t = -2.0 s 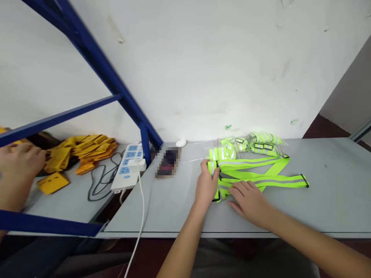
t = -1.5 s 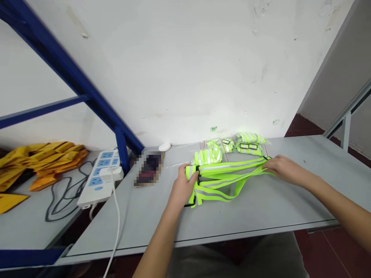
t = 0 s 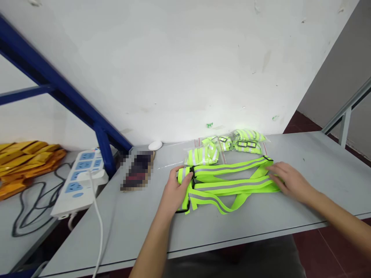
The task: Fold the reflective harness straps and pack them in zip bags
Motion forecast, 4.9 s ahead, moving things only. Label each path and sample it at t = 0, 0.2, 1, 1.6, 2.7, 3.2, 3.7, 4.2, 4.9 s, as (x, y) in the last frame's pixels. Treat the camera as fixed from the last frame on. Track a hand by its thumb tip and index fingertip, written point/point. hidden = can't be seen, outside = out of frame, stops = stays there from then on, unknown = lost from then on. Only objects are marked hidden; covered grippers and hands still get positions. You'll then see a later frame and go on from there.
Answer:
neon reflective harness: (223, 185) (225, 185) (228, 184) (235, 184) (243, 187) (246, 189) (252, 178) (267, 178) (278, 181)
left hand: (192, 172)/(185, 168) (192, 172)/(183, 168) (188, 174)/(178, 161) (206, 177)/(191, 165) (206, 180)/(194, 164) (210, 176)/(191, 164) (225, 182)/(210, 172) (248, 190)/(240, 173) (270, 191)/(268, 194)
right hand: (270, 179)/(264, 172) (270, 183)/(266, 172) (287, 178)/(288, 177) (268, 162)/(263, 154) (273, 163)/(272, 162) (203, 224)/(204, 198) (244, 208)/(226, 198) (269, 202)/(258, 189) (268, 210)/(273, 189)

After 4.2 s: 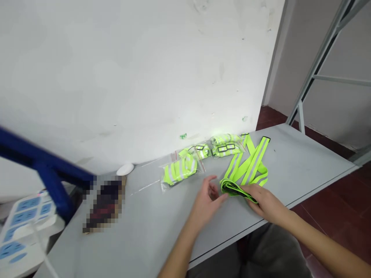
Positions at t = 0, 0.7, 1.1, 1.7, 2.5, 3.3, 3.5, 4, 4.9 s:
neon reflective harness: (245, 176) (255, 176) (258, 175) (259, 184) (261, 185) (254, 177) (255, 184) (254, 176) (257, 181)
left hand: (229, 192)/(220, 177) (249, 188)/(248, 191) (260, 198)/(256, 188) (260, 183)/(247, 195) (264, 169)/(268, 172) (255, 198)/(254, 184) (249, 194)/(252, 178) (249, 201)/(255, 184) (253, 180)/(251, 176)
right hand: (250, 198)/(238, 188) (250, 205)/(251, 185) (263, 194)/(258, 191) (262, 211)/(264, 186) (266, 192)/(272, 186) (256, 188)/(263, 182) (252, 188)/(261, 192) (252, 185)/(258, 185) (254, 184)/(264, 186)

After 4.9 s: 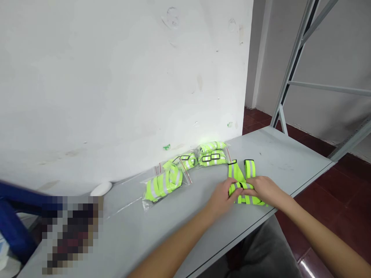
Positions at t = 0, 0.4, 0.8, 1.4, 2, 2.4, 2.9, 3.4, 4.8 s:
left hand: (239, 188)/(238, 183) (245, 202)/(236, 185) (248, 208)/(244, 177) (243, 206)/(249, 187) (241, 197)/(242, 177) (237, 193)/(239, 176) (237, 194)/(241, 179) (239, 197)/(242, 183) (238, 197)/(241, 182)
right hand: (240, 191)/(252, 192) (246, 190)/(245, 183) (250, 180)/(247, 178) (262, 182)/(260, 182) (254, 174)/(249, 171) (252, 172)/(259, 175) (251, 175)/(244, 180) (261, 177)/(255, 180) (255, 179)/(254, 181)

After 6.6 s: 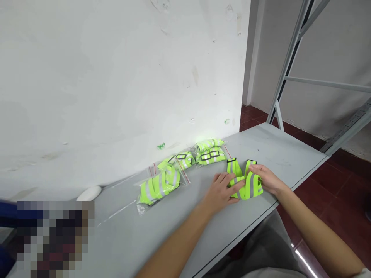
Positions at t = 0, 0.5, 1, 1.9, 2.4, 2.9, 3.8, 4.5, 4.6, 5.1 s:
neon reflective harness: (246, 184) (243, 180) (242, 180) (241, 189) (239, 184) (239, 183) (229, 187) (194, 205) (193, 204) (203, 194)
left hand: (239, 197)/(243, 183) (239, 193)/(242, 176) (239, 193)/(242, 175) (247, 197)/(242, 193) (230, 177)/(234, 176) (230, 184)/(230, 169) (220, 175)/(217, 181) (193, 209)/(189, 192) (196, 212)/(192, 194) (202, 210)/(205, 187)
right hand: (248, 167)/(250, 177) (254, 166)/(249, 167) (243, 180)/(243, 186) (245, 202)/(242, 190) (243, 182)/(239, 170) (233, 194)/(236, 176) (225, 202)/(224, 181) (190, 230)/(191, 200) (191, 229)/(191, 200) (212, 164)/(209, 165)

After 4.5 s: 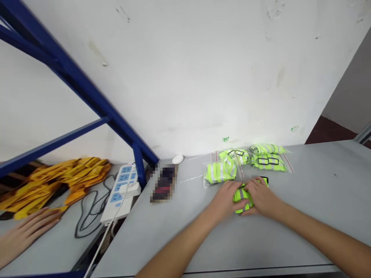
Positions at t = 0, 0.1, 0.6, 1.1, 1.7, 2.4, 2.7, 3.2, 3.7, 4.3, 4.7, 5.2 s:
neon reflective harness: (246, 198) (245, 197) (256, 192) (263, 196) (275, 208) (263, 199) (260, 204) (253, 203) (250, 201) (251, 202) (252, 199) (253, 196)
zip bag with packed harness: (221, 171) (221, 171) (221, 171) (221, 171) (221, 171) (221, 171) (221, 171) (224, 170) (239, 146) (238, 149) stops
left hand: (246, 201)/(244, 185) (248, 205)/(246, 188) (254, 206)/(261, 187) (259, 207)/(268, 191) (262, 212)/(278, 204) (262, 209)/(258, 196) (261, 217)/(252, 193) (231, 183)/(228, 164) (240, 157)/(242, 142) (215, 167)/(210, 165) (215, 166)/(211, 168) (206, 165)/(206, 168)
right hand: (239, 218)/(243, 193) (240, 218)/(243, 193) (270, 167)/(265, 168) (262, 180)/(264, 182) (266, 189)/(266, 188) (257, 207)/(250, 194) (254, 228)/(247, 194) (249, 212)/(245, 193) (249, 214)/(242, 192) (251, 212)/(242, 193) (250, 207)/(244, 191) (255, 205)/(246, 189)

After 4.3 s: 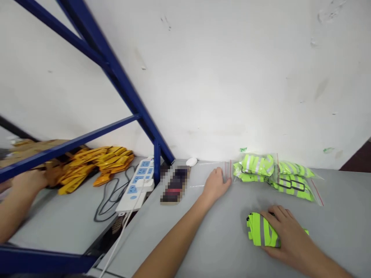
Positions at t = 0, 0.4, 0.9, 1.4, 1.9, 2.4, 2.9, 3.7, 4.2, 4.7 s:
neon reflective harness: (268, 231) (269, 227) (270, 224) (273, 226) (273, 229) (274, 240) (269, 223) (271, 221) (267, 210) (277, 234)
empty clear zip bag: (206, 174) (207, 175) (205, 176) (235, 196) (238, 197) stops
left hand: (230, 178)/(225, 175) (229, 177)/(224, 178) (221, 175)/(221, 178) (245, 216)/(249, 211) (261, 208)/(266, 215) (267, 222)/(271, 229) (279, 237)/(269, 205) (261, 207)/(254, 196) (250, 195)/(250, 193) (257, 205)/(259, 206)
right hand: (266, 243)/(258, 216) (265, 237)/(260, 214) (272, 236)/(263, 212) (273, 232)/(268, 211) (271, 232)/(268, 207) (268, 239)/(264, 209) (274, 225)/(271, 207) (292, 231)/(275, 215) (274, 226)/(272, 201) (265, 221)/(262, 212)

